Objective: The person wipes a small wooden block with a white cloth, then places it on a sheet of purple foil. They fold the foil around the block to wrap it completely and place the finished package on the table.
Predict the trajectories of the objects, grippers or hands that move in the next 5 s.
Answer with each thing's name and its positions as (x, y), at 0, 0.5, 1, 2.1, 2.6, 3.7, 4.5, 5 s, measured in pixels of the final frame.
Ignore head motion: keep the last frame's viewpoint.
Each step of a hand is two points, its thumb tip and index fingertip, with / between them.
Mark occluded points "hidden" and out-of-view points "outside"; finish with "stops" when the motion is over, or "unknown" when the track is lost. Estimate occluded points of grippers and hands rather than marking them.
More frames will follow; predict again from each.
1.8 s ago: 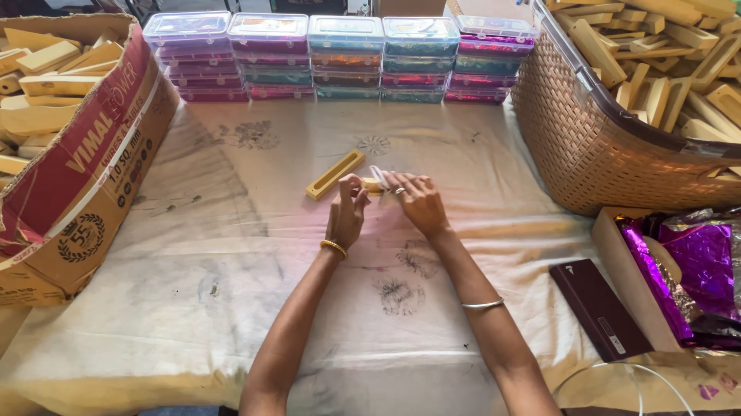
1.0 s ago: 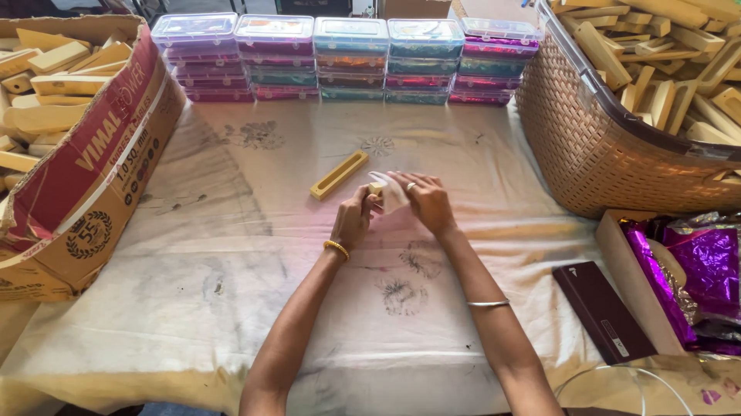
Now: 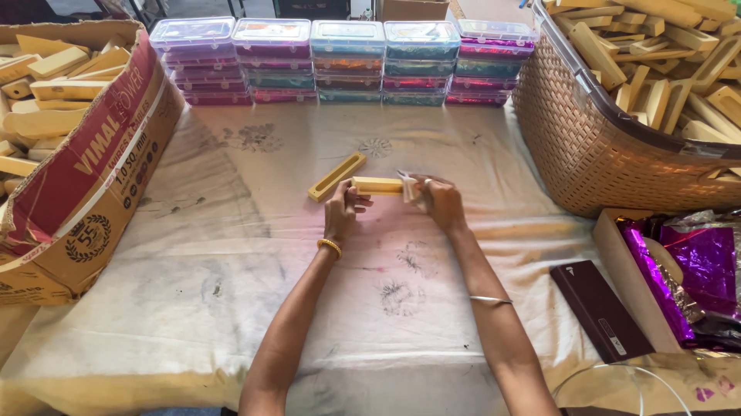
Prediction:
slotted wooden block: (382, 185) (383, 189) (384, 190) (382, 198) (385, 193) (378, 201) (406, 199) (407, 197)
small white cloth: (408, 186) (393, 192) (399, 196) (409, 192) (364, 201) (393, 193) (421, 186) (421, 189)
left hand: (355, 185)/(359, 181) (358, 188)/(363, 178) (362, 189)/(359, 179) (375, 200)/(365, 183) (371, 204)/(351, 166) (377, 211)/(369, 181) (402, 211)/(406, 201) (397, 206)/(397, 190)
right hand: (417, 184)/(417, 184) (398, 189)/(399, 188) (402, 191)/(395, 183) (420, 191)/(417, 189) (369, 203)/(359, 187) (396, 192)/(389, 182) (432, 170)/(419, 183) (432, 168)/(417, 182)

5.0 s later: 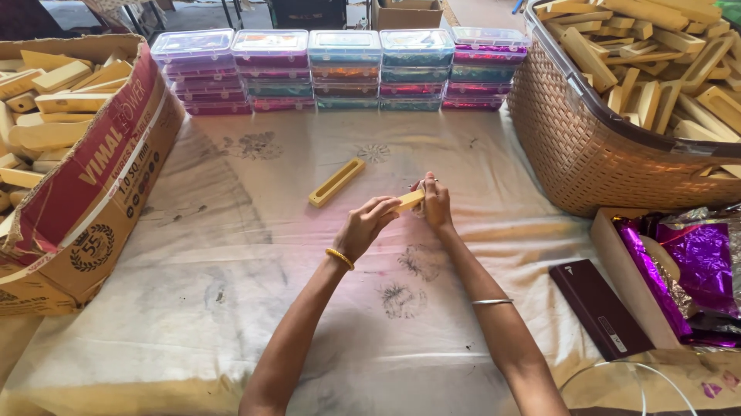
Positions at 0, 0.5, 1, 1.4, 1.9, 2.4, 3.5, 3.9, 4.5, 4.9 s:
slotted wooden block: (405, 202) (341, 193) (370, 196) (365, 197) (368, 199) (363, 203) (378, 209) (379, 209) (372, 208) (378, 211)
small white cloth: (419, 194) (384, 198) (391, 182) (384, 183) (386, 208) (390, 216) (398, 201) (397, 202) (391, 214) (394, 207)
left hand: (395, 212)/(395, 196) (348, 190)/(351, 186) (373, 202)/(371, 186) (364, 195)/(369, 182) (370, 196)/(374, 193) (368, 198)/(368, 201) (372, 200)/(379, 203) (376, 200)/(380, 202) (371, 200)/(378, 203) (377, 204)/(378, 205)
right hand: (430, 174)/(415, 188) (383, 187)/(379, 179) (392, 186)/(399, 170) (389, 187)/(396, 167) (382, 195)/(384, 189) (379, 209)/(377, 203) (387, 197)/(387, 188) (387, 200)/(386, 193) stops

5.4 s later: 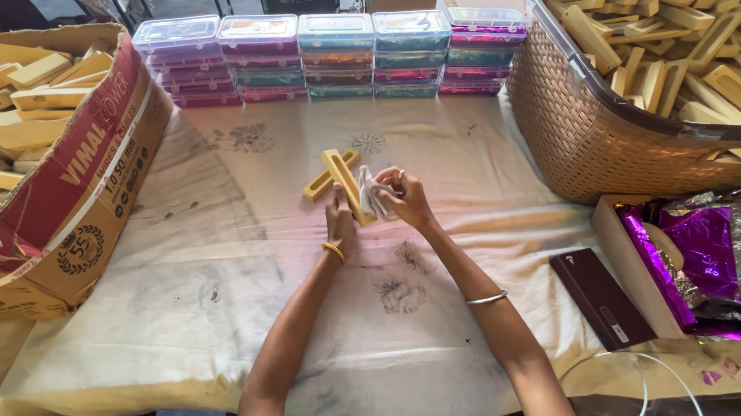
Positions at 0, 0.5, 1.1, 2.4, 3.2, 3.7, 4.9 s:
slotted wooden block: (347, 186) (343, 179) (326, 183) (392, 208) (396, 206) (393, 179) (408, 204)
small white cloth: (372, 193) (340, 181) (326, 207) (400, 184) (413, 179) (403, 194) (435, 182)
left hand: (339, 184)/(359, 192) (343, 194)/(351, 187) (341, 191)/(351, 183) (392, 223)/(391, 188) (398, 223)/(398, 222) (383, 197)/(381, 206) (389, 209)/(387, 235)
right hand: (375, 194)/(375, 184) (345, 217)/(343, 178) (336, 233)/(329, 201) (404, 173)/(399, 178) (414, 163)/(408, 180) (442, 161)/(401, 153) (441, 150)/(438, 165)

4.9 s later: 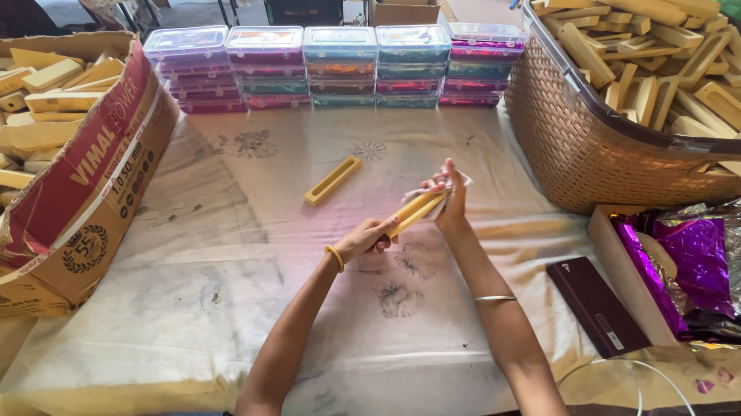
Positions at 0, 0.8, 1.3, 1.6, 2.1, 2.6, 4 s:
slotted wooden block: (413, 213) (414, 216) (399, 179) (385, 201) (392, 211) (369, 200) (341, 161)
small white cloth: (440, 192) (441, 194) (390, 206) (402, 205) (395, 210) (407, 197) hidden
left hand: (394, 218)/(392, 243) (397, 235)/(392, 249) (390, 225)/(386, 231) (370, 200)/(353, 171) (368, 211)/(366, 197) (350, 200)/(338, 193) (333, 187)/(315, 176)
right hand: (447, 161)/(443, 175) (448, 164)/(443, 173) (382, 188)/(384, 190) (388, 204)/(397, 192) (382, 209)/(385, 201) (386, 211)/(394, 201) (469, 159)/(518, 148)

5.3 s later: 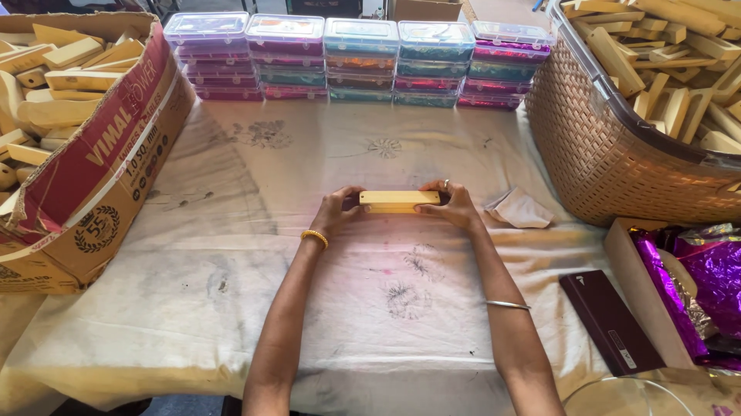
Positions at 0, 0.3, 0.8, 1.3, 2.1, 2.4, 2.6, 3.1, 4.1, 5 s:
slotted wooden block: (399, 198) (401, 198) (402, 191) (405, 187) (407, 187) (408, 182) (410, 183) (418, 186) stops
slotted wooden block: (399, 208) (401, 208) (402, 201) (404, 197) (406, 197) (407, 192) (409, 192) (416, 195) stops
purple and silver foil sheet: (711, 263) (711, 263) (711, 263) (711, 263) (711, 263) (711, 263) (711, 263) (711, 263) outside outside
right hand: (417, 209)/(421, 189) (420, 212)/(423, 193) (419, 209)/(431, 188) (421, 204)/(434, 186) (421, 205)/(436, 187) (422, 202)/(436, 186) (423, 201)/(438, 187) (517, 146)/(538, 139) outside outside

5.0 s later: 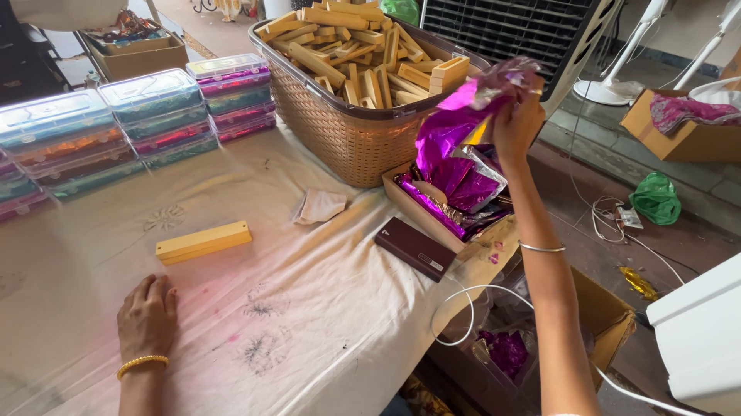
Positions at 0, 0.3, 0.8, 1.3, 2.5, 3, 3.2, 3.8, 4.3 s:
slotted wooden block: (203, 238) (203, 238) (203, 238) (203, 238) (203, 238) (203, 238) (203, 238) (203, 238) (220, 241)
slotted wooden block: (206, 248) (206, 248) hidden hidden hidden hidden hidden hidden (229, 247)
purple and silver foil sheet: (472, 125) (371, 136) (226, 261) (213, 240) (237, 263) (232, 267) (238, 271) (232, 285) (206, 299)
left hand: (172, 289)/(161, 278) (174, 289)/(163, 279) (130, 278)/(150, 267) (187, 287)/(177, 282) (243, 314)/(243, 309) (234, 292)/(239, 287) (248, 315)/(238, 289) (251, 340)/(198, 286) (224, 329)/(154, 302)
right hand: (510, 92)/(516, 80) (384, 114)/(388, 108) (206, 237)/(204, 222) (206, 212)/(203, 202) (219, 209)/(217, 194) (211, 228)/(203, 204) (217, 213)/(211, 193) (231, 210)/(229, 196) (241, 249)/(233, 226)

